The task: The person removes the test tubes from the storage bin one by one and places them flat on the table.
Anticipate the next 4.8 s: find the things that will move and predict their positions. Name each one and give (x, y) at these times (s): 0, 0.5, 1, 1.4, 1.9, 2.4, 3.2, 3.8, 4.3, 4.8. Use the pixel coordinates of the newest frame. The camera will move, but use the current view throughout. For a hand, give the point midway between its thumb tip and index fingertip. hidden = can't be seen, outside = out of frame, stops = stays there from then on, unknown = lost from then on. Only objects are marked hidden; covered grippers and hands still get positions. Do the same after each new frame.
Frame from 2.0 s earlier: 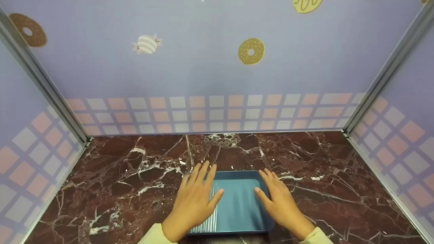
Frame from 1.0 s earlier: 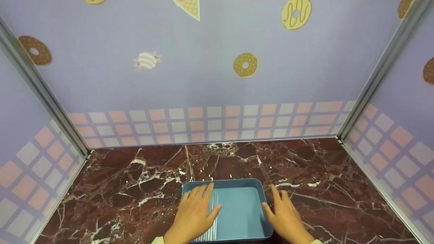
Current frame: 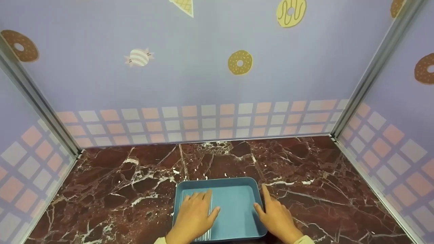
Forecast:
left hand: (213, 197) (213, 199) (213, 202) (213, 204) (213, 206) (214, 208) (213, 204) stops

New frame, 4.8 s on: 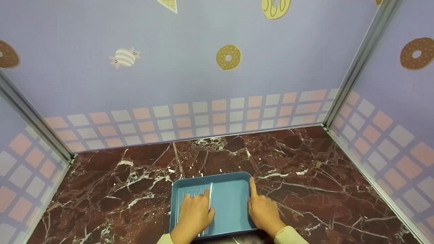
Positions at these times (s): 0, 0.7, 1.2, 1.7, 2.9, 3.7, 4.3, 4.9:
clear test tube: (210, 207) (205, 208) (201, 208) (199, 208) (191, 209) (184, 210) (180, 210) (177, 210)
left hand: (208, 198) (203, 196) (199, 196) (195, 196) (188, 194) (182, 195) (180, 196) (175, 197)

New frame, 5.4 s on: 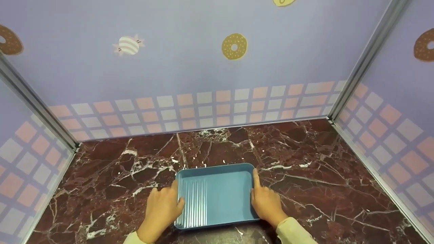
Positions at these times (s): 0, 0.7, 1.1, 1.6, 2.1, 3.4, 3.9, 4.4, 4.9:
clear test tube: (178, 199) (175, 200) (172, 201) (170, 202) stops
left hand: (177, 188) (174, 189) (172, 188) (170, 189) (168, 190) (168, 194) stops

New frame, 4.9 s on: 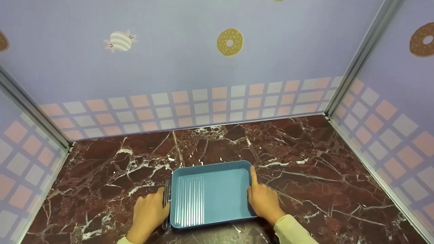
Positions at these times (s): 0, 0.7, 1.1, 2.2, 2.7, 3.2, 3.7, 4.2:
left hand: (164, 193) (164, 192) (163, 192) (164, 190) (165, 190) (168, 188) (170, 188) (172, 188)

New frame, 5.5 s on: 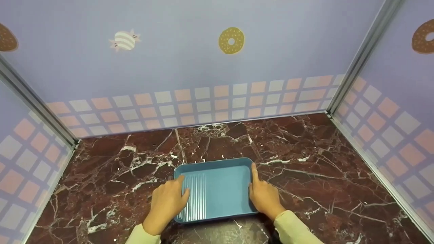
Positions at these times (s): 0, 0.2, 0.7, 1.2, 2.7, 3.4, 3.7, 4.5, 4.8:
left hand: (185, 180) (186, 179) (190, 180) (193, 180) (201, 182) (203, 184) (203, 184) (204, 189) (204, 190)

